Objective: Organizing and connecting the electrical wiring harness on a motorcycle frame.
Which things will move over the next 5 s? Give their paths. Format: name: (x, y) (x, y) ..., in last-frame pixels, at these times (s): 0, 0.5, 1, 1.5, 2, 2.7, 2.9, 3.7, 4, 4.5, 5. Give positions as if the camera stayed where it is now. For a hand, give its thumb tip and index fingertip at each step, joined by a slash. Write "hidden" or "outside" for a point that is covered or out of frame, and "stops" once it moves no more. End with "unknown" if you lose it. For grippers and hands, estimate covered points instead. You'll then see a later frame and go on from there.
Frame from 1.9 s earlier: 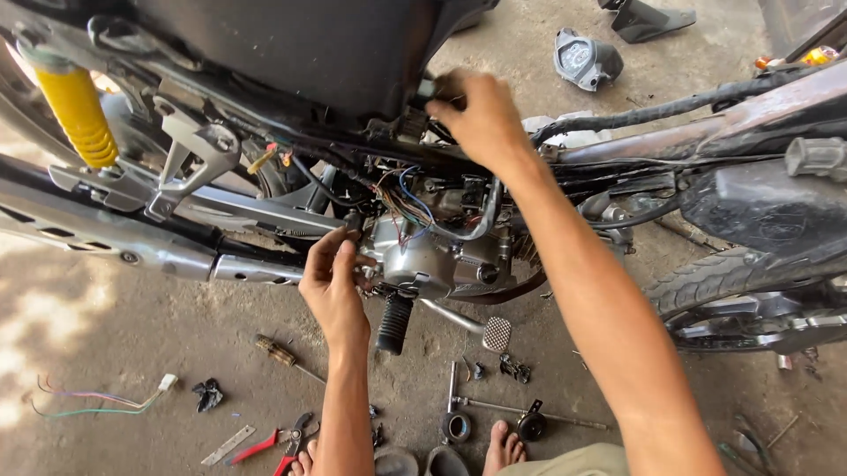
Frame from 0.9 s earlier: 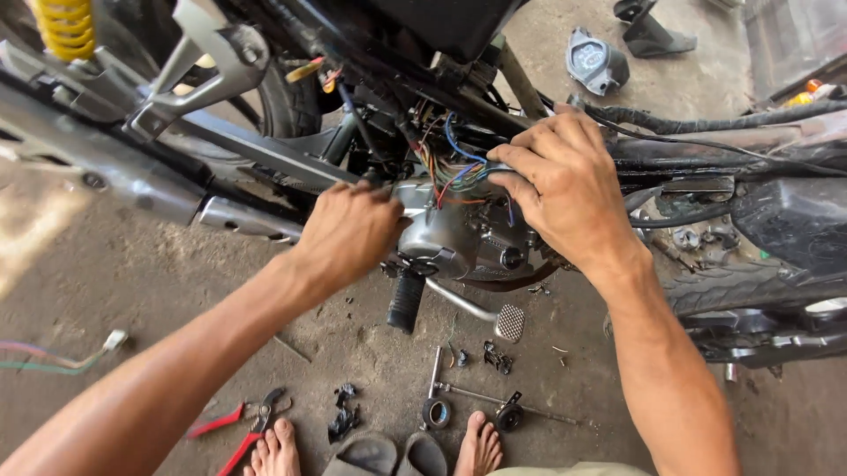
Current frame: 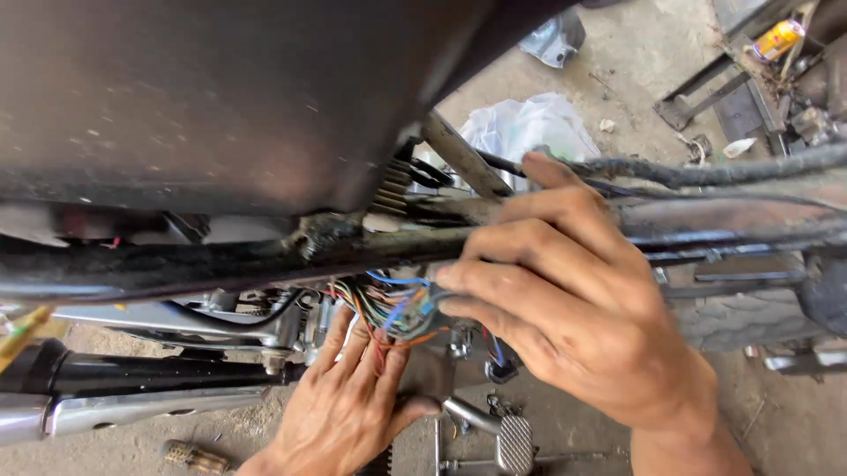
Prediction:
black-wrapped wiring harness with colored wires: (443, 301) (427, 366) (412, 321) (431, 317) (430, 309) (423, 279) (424, 276) (448, 324) (441, 360) (424, 322) (444, 327)
crumpled scrap of black tape: hidden hidden hidden hidden (456, 291) (442, 299) (437, 300) (350, 461) stops
left hand: (447, 411)/(412, 334) outside (393, 400)/(378, 319) (392, 363)/(382, 335) (397, 365)/(396, 322) (412, 326)/(399, 298) (410, 323)/(400, 296) (383, 334)/(402, 284) (366, 378)/(351, 332) (346, 340)/(339, 300) (357, 322)/(361, 299)
right hand: (440, 309)/(440, 267) (429, 377)/(431, 349) (421, 368)/(409, 328) (487, 422)/(504, 402) (442, 391)/(431, 386) (431, 409)/(419, 410) (418, 420)/(407, 424) outside outside (461, 343)/(435, 333) (463, 351)/(452, 340)

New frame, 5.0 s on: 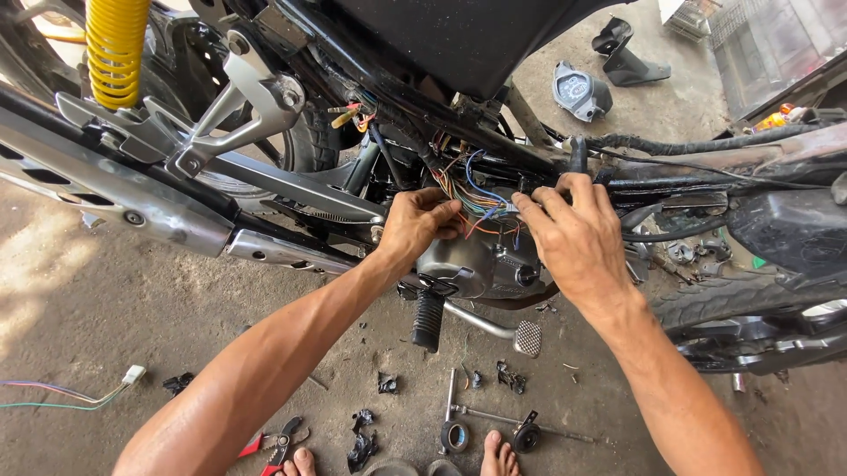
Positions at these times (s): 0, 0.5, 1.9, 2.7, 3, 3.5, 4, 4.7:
black-wrapped wiring harness with colored wires: (513, 206) (523, 185) (520, 180) (519, 180) (518, 181) (521, 183) stops
left hand: (459, 199)/(456, 198) (468, 185)/(463, 189) (522, 251)/(501, 232) (491, 224)/(482, 228) (491, 225)/(472, 234) (491, 209)/(486, 207) (494, 223)/(484, 249) (502, 217)/(493, 216)
right hand: (526, 212)/(521, 205) (552, 187)/(550, 174) (548, 185)/(549, 169) (549, 184)/(549, 165) (550, 191)/(550, 161) (552, 193)/(554, 166) (551, 192)/(557, 167) (551, 192)/(559, 172)

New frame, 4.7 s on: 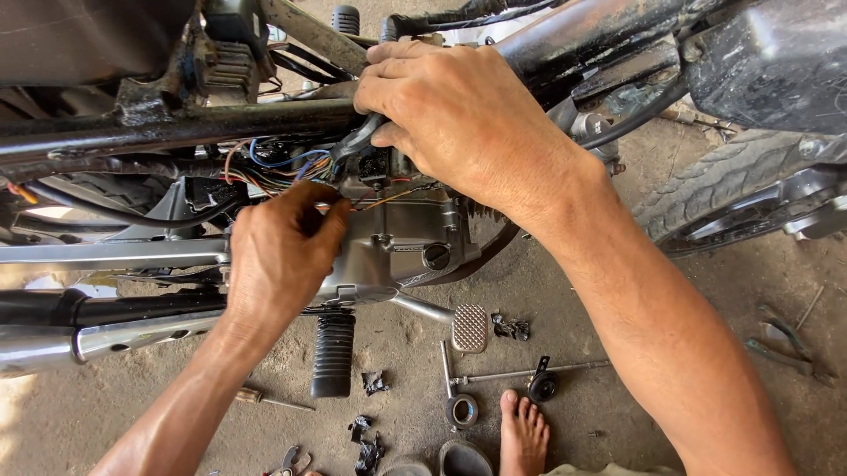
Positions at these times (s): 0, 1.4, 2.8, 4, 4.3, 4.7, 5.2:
black-wrapped wiring harness with colored wires: (347, 149) (331, 154) (325, 168) (340, 154) (342, 154) (350, 157) (363, 149)
left hand: (345, 204)/(341, 202) (324, 189)/(323, 180) (317, 193)/(320, 184) (312, 199)/(334, 178) (304, 204)/(328, 179) (337, 190)/(319, 156) (323, 190)/(331, 144)
right hand: (383, 147)/(372, 115) (372, 159)/(346, 101) (355, 204)/(328, 163) (397, 198)/(396, 194) (394, 155)/(385, 151) (403, 143)/(399, 142) (424, 137)/(420, 128)

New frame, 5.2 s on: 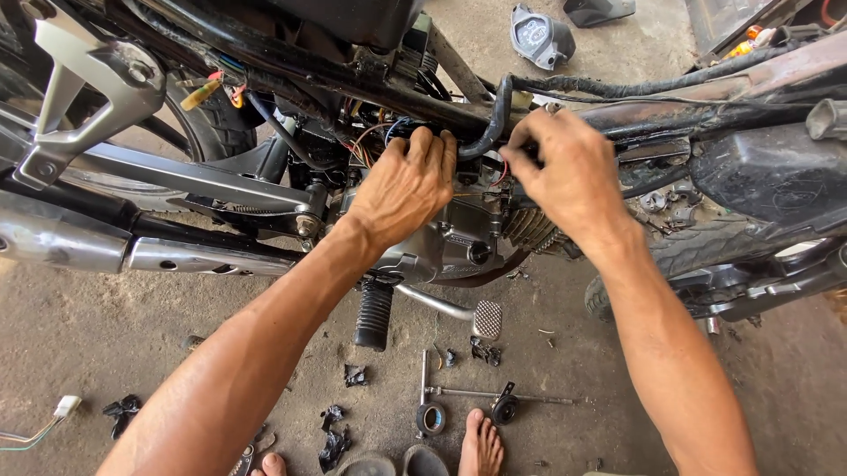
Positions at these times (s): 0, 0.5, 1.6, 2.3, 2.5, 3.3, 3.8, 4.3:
black-wrapped wiring harness with colored wires: (466, 152) (465, 147) (445, 146) (448, 149) (448, 149) (468, 145) (433, 145) (433, 150)
left hand: (420, 175)/(439, 143) (437, 159)/(441, 126) (426, 177)/(419, 151) (432, 181)/(427, 186) (440, 169)/(425, 172) (432, 145)/(436, 157) (411, 153)/(398, 147) (358, 185)/(385, 153)
right hand: (516, 156)/(518, 148) (481, 160)/(470, 131) (453, 157)/(457, 143) (463, 152)/(465, 142) (466, 154)/(467, 144) (470, 156)/(472, 139) (452, 161)/(451, 146) (458, 160)/(444, 159)

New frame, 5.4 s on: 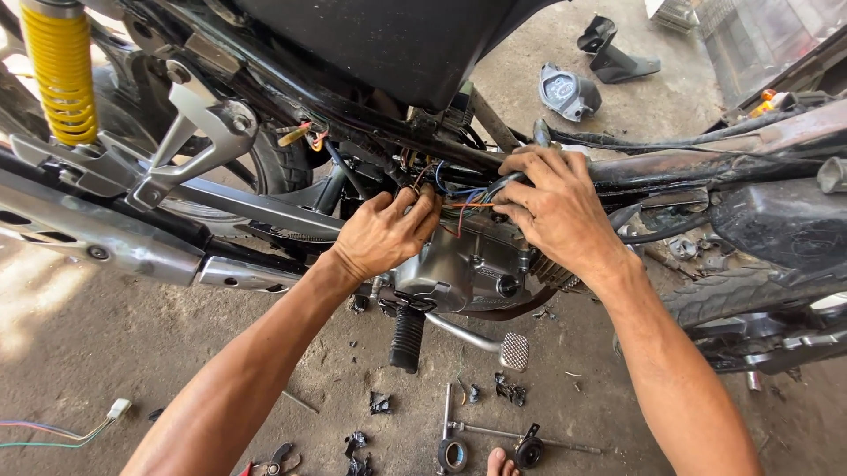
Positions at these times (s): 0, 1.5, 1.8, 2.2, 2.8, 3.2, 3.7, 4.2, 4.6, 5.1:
black-wrapped wiring harness with colored wires: (487, 193) (478, 197) (483, 192) (480, 198) (477, 204) (487, 212) (488, 222) (495, 227) (497, 226) (499, 221)
left hand: (428, 213)/(425, 213) (451, 223)/(458, 217) (468, 217)/(474, 214) (451, 245)/(453, 244) (446, 230)/(436, 195) (449, 226)/(466, 206) (451, 224)/(477, 210) (452, 235)/(473, 224) (451, 230)/(464, 219) (475, 231)/(467, 221)
right hand: (505, 207)/(504, 204) (515, 183)/(515, 173) (519, 178)/(515, 166) (519, 181)/(513, 171) (515, 202)/(507, 195) (510, 212)/(506, 201) (518, 226)/(509, 217) (524, 226)/(511, 210) (533, 203)/(531, 171) (528, 200)/(519, 162)

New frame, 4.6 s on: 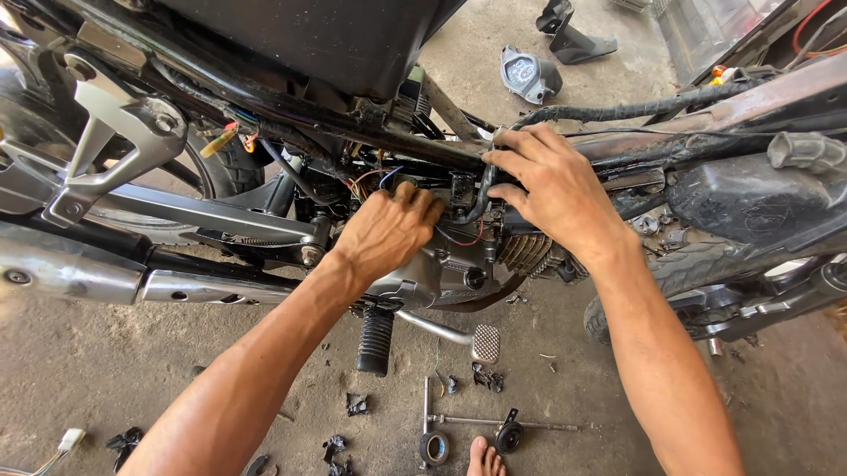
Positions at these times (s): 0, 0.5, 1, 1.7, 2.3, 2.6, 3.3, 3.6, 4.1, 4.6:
black-wrapped wiring harness with colored wires: (458, 218) (459, 213) (460, 201) (465, 202) (453, 208) (448, 208) (454, 210) (448, 209) (448, 208) (457, 209)
left hand: (412, 225)/(424, 213) (436, 225)/(428, 215) (402, 198)/(417, 186) (404, 197)/(418, 197) (395, 195)/(403, 190) (377, 213)/(368, 207) (403, 200)/(404, 195) (382, 229)/(411, 198) (390, 199)/(412, 193) (423, 236)/(431, 225)
right hand: (493, 193)/(488, 160) (487, 191)/(475, 151) (496, 192)/(492, 147) (526, 152)/(510, 135) (478, 196)/(507, 129) (475, 195)/(505, 130) (478, 202)/(508, 120) stops

